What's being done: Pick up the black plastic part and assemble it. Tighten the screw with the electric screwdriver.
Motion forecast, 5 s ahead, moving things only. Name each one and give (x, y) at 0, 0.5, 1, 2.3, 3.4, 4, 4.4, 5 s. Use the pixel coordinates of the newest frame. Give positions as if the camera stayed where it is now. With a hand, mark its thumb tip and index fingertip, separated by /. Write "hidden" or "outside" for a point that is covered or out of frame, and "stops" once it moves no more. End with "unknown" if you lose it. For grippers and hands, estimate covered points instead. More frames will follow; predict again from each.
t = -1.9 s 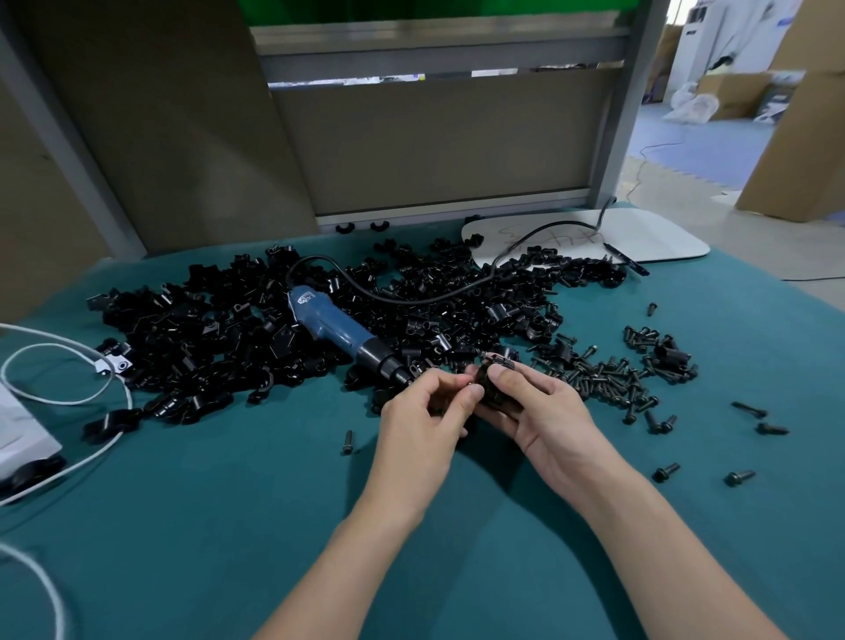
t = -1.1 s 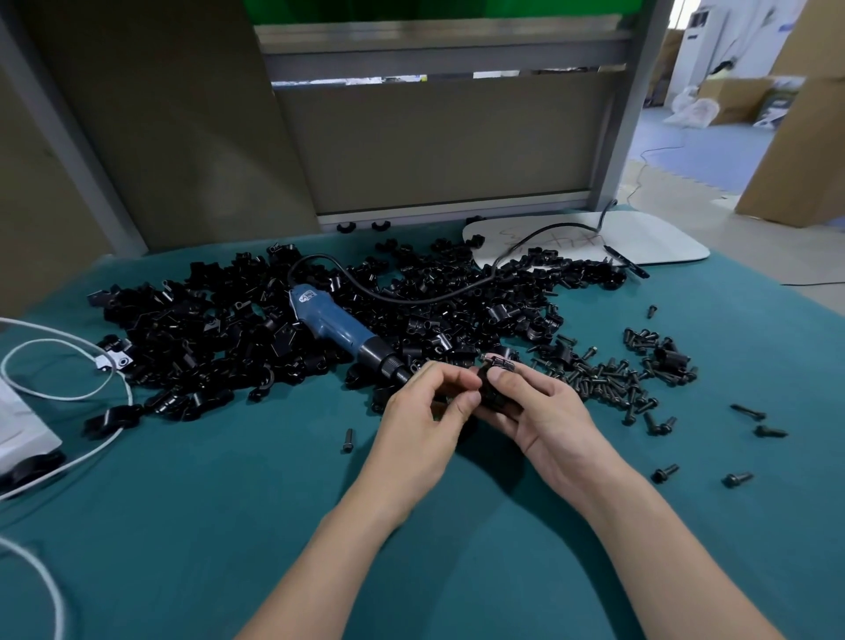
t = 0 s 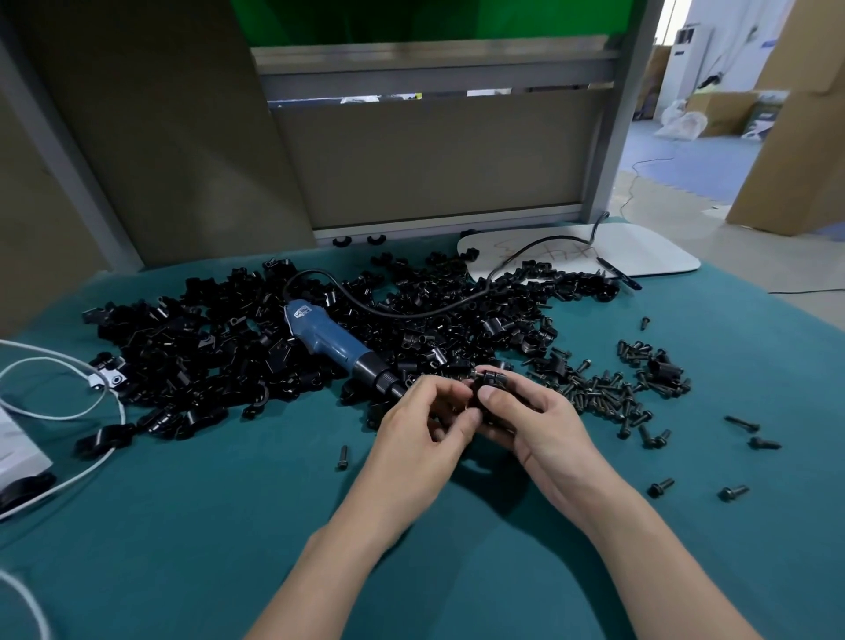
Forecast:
blue electric screwdriver: (338, 346) (338, 346) (338, 346) (357, 312) (365, 314) (369, 318) (373, 319) (365, 329)
black plastic clamp assembly: (491, 400) (493, 397) (494, 397) (512, 368) (516, 376) (517, 375) (523, 374) (508, 379)
left hand: (474, 409)/(474, 402) (478, 413)/(477, 396) (469, 406)/(471, 385) (370, 280)/(369, 295) (384, 283)/(380, 292) (384, 286)/(379, 299) (392, 293)/(384, 303) (374, 307)/(364, 310)
right hand: (480, 386)/(467, 369) (483, 384)/(471, 368) (487, 383)/(474, 370) (492, 362)/(493, 344) (494, 369)/(492, 349) (491, 367)/(493, 349) (492, 366)/(499, 346) (479, 384)/(483, 351)

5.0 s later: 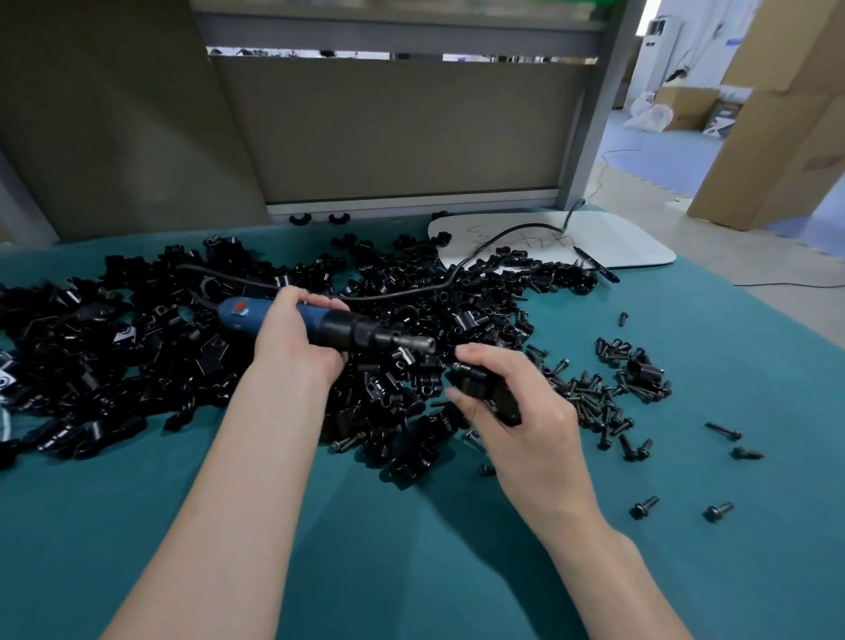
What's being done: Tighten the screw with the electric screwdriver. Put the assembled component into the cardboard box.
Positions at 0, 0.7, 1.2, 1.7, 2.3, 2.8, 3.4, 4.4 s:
blue electric screwdriver: (317, 325) (328, 308) (327, 306) (330, 307) (334, 312) (335, 322) (316, 339) (300, 333)
black plastic clamp assembly: (483, 389) (494, 387) (496, 386) (493, 389) (499, 384) (497, 385) (518, 392) hidden
left hand: (328, 297)/(317, 301) (345, 277)/(340, 288) (353, 273)/(346, 283) (356, 274)/(350, 285) (365, 285)/(355, 290) (359, 297)/(350, 304) (313, 264)/(289, 244) outside
right hand: (449, 394)/(455, 356) (491, 367)/(479, 351) (494, 368)/(483, 354) (490, 371)/(480, 358) (495, 370)/(484, 360) (478, 370)/(477, 358) (535, 361)/(512, 358) outside

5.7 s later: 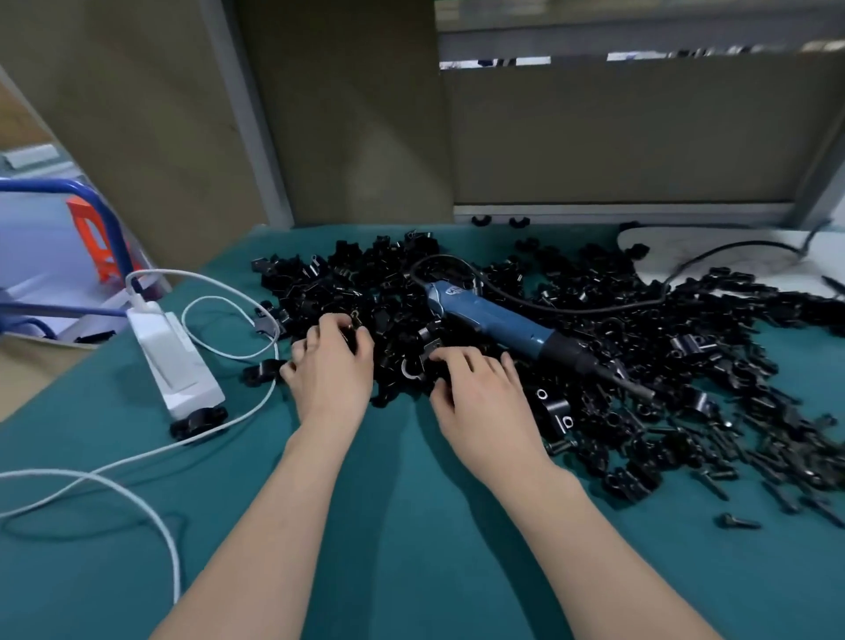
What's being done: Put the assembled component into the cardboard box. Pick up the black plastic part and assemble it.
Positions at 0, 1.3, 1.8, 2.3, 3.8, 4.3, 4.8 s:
black plastic clamp assembly: (437, 366) (456, 336) (523, 320) (686, 378) (626, 396) (718, 374) (667, 390)
left hand: (356, 328)/(344, 323) (415, 325)/(428, 305) (449, 347)/(458, 331) (579, 421)/(542, 366) (582, 398)/(584, 370) (549, 432)/(537, 412) (530, 414)/(534, 397)
right hand: (441, 380)/(435, 353) (424, 360)/(448, 332) (521, 330)/(537, 329) (699, 373)/(672, 338) (648, 386)/(619, 360) (751, 355)/(689, 351) (689, 372)/(647, 352)

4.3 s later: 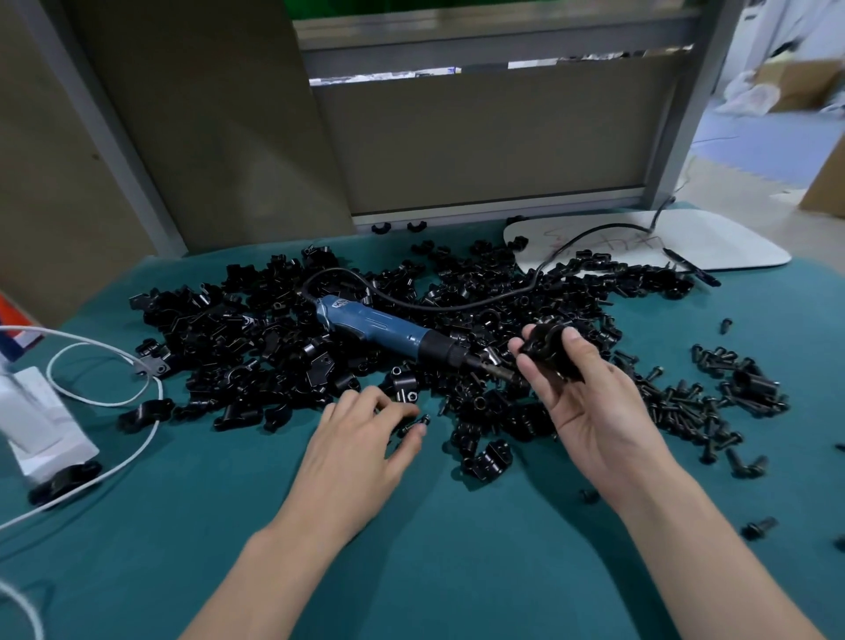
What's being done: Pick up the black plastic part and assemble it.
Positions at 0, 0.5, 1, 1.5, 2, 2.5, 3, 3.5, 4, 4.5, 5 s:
black plastic clamp assembly: (551, 350) (513, 370) (521, 369) (476, 395) (472, 411) (465, 416) stops
dark metal screw: hidden hidden (383, 445) (422, 387) (435, 391) (435, 398) hidden hidden hidden hidden hidden
left hand: (423, 425)/(420, 407) (402, 412)/(411, 395) (380, 453)/(369, 452) (410, 388)/(413, 375) (422, 400)/(427, 384) (427, 399)/(438, 397) (431, 394)/(433, 422) (435, 397)/(439, 410) (430, 393)/(431, 394) (426, 391)/(432, 409) (433, 405)/(435, 403)
right hand: (567, 330)/(531, 332) (522, 352)/(499, 338) (527, 348)/(499, 355) (484, 377)/(461, 361) (459, 400)/(442, 377) (449, 412)/(437, 384) (448, 419)/(430, 390) (446, 413)/(432, 385) (447, 415)/(436, 388) (443, 418)/(432, 390) (442, 421)/(433, 394)

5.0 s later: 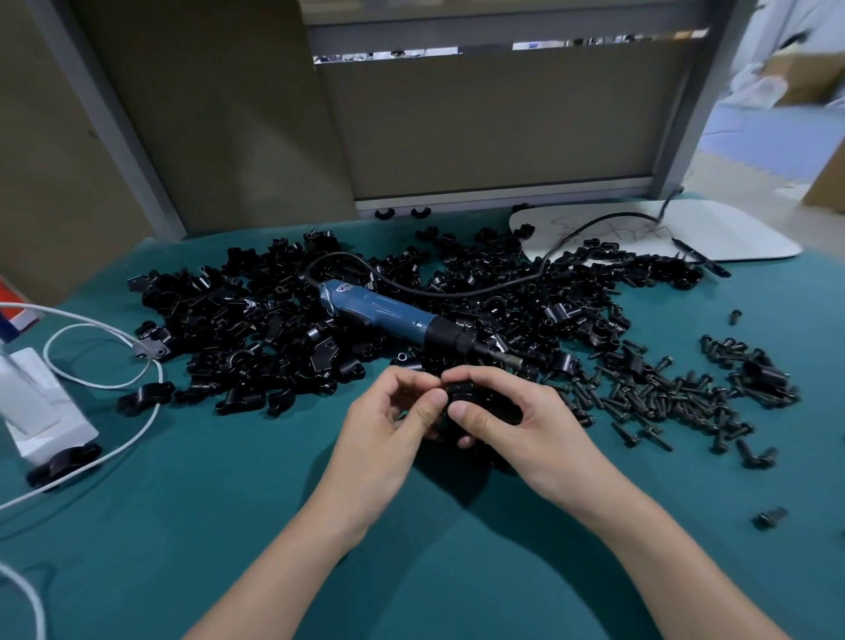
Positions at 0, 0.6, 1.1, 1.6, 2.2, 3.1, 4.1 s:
black plastic clamp assembly: (473, 404) (469, 409) (703, 333) (678, 331) (502, 376) (499, 386) (495, 390)
dark metal screw: hidden hidden hidden hidden (476, 382) (473, 399) (473, 401)
left hand: (441, 391)/(443, 390) (439, 397)/(439, 397) (607, 412)/(647, 387) (618, 394)/(629, 380) (468, 384)/(473, 368) (477, 399)/(485, 391) (474, 401)/(476, 396)
right hand: (451, 407)/(442, 380) (446, 409)/(435, 384) (723, 310)/(696, 300) (698, 312)/(672, 301) (509, 356)/(488, 338) (501, 368)/(480, 346) (500, 373)/(478, 350)

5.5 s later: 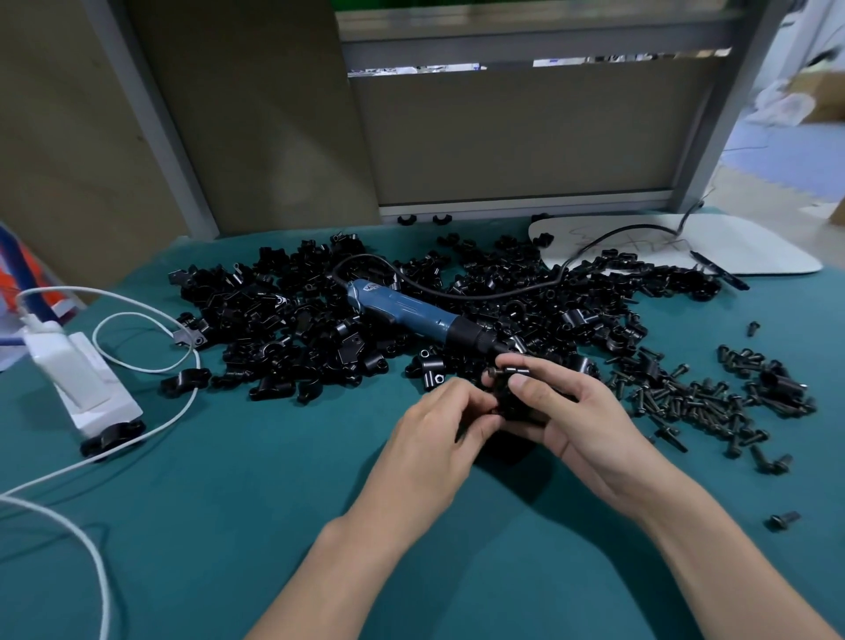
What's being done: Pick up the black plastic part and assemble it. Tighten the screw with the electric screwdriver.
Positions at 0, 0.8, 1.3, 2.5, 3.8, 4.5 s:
blue electric screwdriver: (424, 319) (424, 319) (426, 323) (436, 272) (435, 279) (419, 301)
black plastic clamp assembly: (514, 393) (516, 388) (591, 340) (589, 344) (582, 352) (583, 343)
left hand: (495, 417)/(491, 413) (494, 418)/(497, 415) (432, 291)/(368, 310) (452, 235)/(447, 250) (453, 248)/(444, 256) (422, 266)/(419, 274)
right hand: (516, 377)/(494, 356) (512, 379)/(493, 358) (598, 333)/(583, 318) (592, 337)/(582, 325) (583, 340)/(569, 331) (559, 336)/(564, 313)

